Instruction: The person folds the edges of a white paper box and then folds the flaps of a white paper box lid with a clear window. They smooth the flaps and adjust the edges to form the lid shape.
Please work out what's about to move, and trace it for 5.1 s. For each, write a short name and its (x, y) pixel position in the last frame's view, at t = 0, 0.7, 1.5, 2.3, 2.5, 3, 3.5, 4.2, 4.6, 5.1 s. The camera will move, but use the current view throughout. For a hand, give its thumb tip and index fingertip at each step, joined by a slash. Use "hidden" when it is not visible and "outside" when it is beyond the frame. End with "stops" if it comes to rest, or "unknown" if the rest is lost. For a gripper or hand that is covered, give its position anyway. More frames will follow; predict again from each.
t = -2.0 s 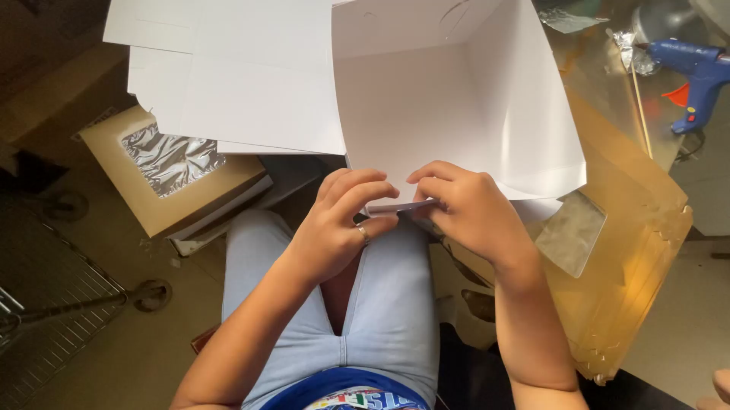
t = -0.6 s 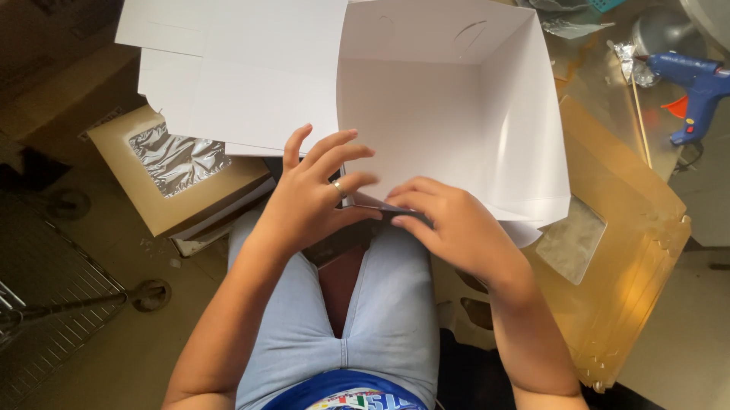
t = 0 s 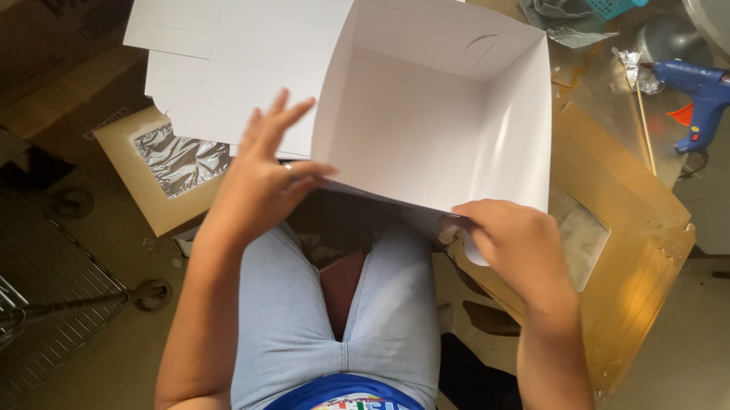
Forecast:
white open paper box: (433, 116) (436, 116) (422, 106) (418, 102) (415, 101) (419, 101) (404, 96) (405, 102) (402, 100) (404, 95)
left hand: (321, 184)/(329, 176) (425, 210)/(440, 200) (429, 212)/(462, 189) (431, 202)/(441, 198) (446, 206)/(433, 203) (453, 204)/(434, 208) (414, 196)/(428, 189) (416, 198)/(424, 176) (414, 197)/(428, 169) (415, 196)/(412, 197)
right hand: (468, 226)/(455, 209) (519, 236)/(516, 222) (447, 226)/(492, 208) (461, 212)/(486, 184) (467, 216)/(482, 211) (456, 213)/(470, 215) (464, 207)/(480, 212) (500, 205)/(515, 210) (499, 204)/(512, 208) (450, 198)/(465, 203)

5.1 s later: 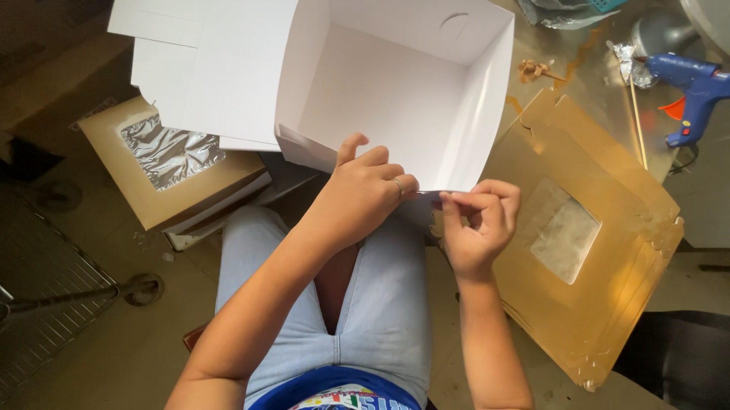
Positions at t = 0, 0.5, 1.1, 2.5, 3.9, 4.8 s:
white open paper box: (392, 87) (386, 85) (382, 84) (367, 85) (408, 135) (343, 75)
left hand: (405, 192)/(402, 193) (403, 178)/(404, 183) (428, 183)/(406, 185) (427, 178)/(404, 188) (332, 209)/(300, 186) (316, 216)/(340, 201)
right hand: (441, 194)/(457, 198) (434, 193)/(448, 197) (435, 195)/(443, 201) (420, 191)/(426, 195) (524, 251)/(545, 203) (441, 244)/(437, 229)

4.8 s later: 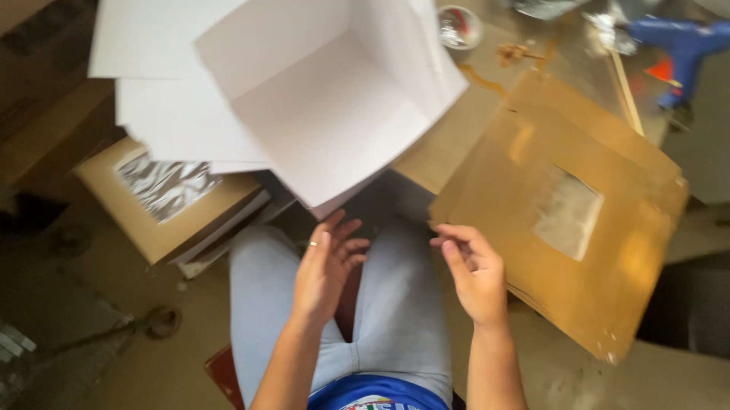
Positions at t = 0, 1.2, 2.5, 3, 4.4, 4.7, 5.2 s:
white open paper box: (331, 97) (312, 91) stops
white and gold box lid with clear window: (565, 212) (561, 229) hidden (561, 228) (501, 253) stops
left hand: (323, 232)/(343, 214) (358, 286)/(365, 276) (370, 274)/(380, 264) (487, 304)/(518, 287) (527, 246)/(531, 197) stops
right hand: (447, 243)/(441, 229) (483, 279)/(535, 246) unknown

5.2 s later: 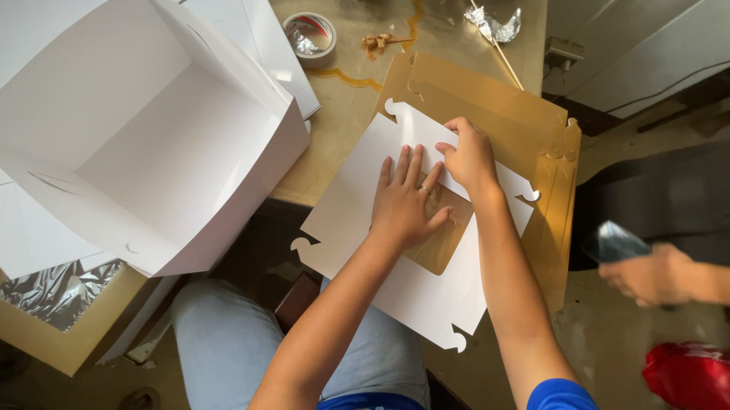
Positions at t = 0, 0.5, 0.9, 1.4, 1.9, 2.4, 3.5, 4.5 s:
white and gold box lid with clear window: (430, 225) (420, 226) (411, 223) (411, 224) (415, 228) stops
left hand: (448, 211)/(437, 161) (444, 211)/(435, 161) (441, 208)/(434, 163) (442, 208)/(437, 162) (445, 209)/(438, 165) (446, 214)/(440, 161) (440, 208)/(422, 155) (438, 203)/(438, 165)
right hand: (438, 145)/(449, 127) (438, 146)/(448, 128) (432, 147)/(442, 131) (431, 148)/(443, 132) (433, 158)/(442, 140) (442, 154)/(449, 138) (440, 183)/(434, 150) (437, 192)/(449, 172)

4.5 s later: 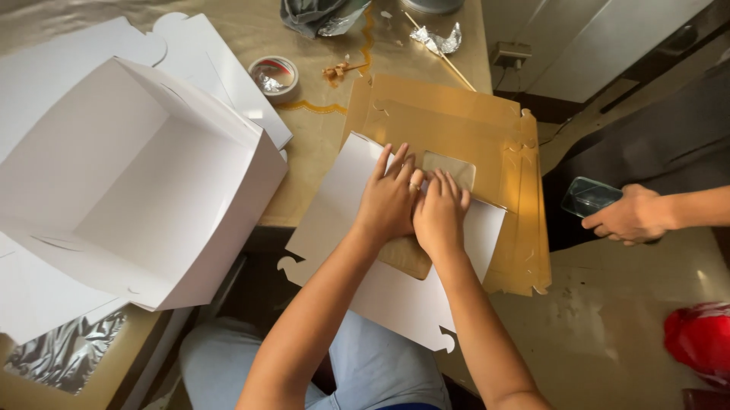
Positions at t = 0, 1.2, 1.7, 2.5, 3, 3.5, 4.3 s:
white and gold box lid with clear window: (406, 232) (396, 242) (395, 242) (388, 240) stops
left hand: (423, 204)/(416, 169) (406, 193)/(401, 167) (402, 218)/(401, 172) (391, 188)/(376, 160) (387, 184)/(376, 158) stops
right hand: (421, 194)/(428, 174) (402, 215)/(420, 179) (398, 221)/(416, 179) (385, 209)/(403, 174) (387, 205)/(405, 170) stops

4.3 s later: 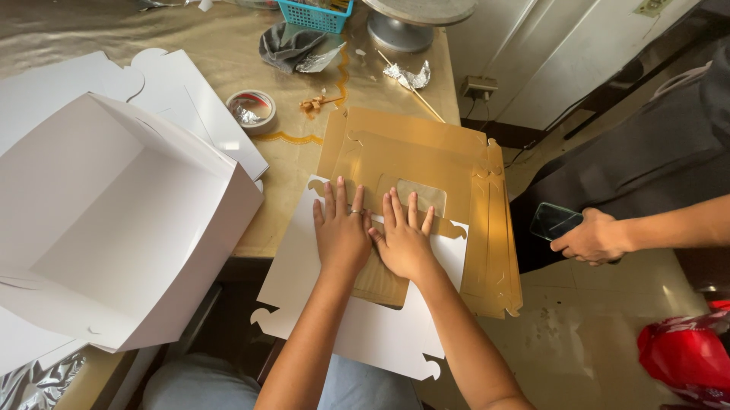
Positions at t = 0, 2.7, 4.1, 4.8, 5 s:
white and gold box lid with clear window: (371, 262) (385, 250) (384, 234) (379, 229) (376, 230)
left hand: (367, 212)/(358, 187) (351, 197)/(350, 178) (385, 227)/(381, 185) (378, 356)/(379, 326) (375, 339)/(379, 317)
right hand: (372, 229)/(389, 195) outside (410, 206)/(428, 172) (423, 179)/(433, 176) (413, 203)/(431, 186)

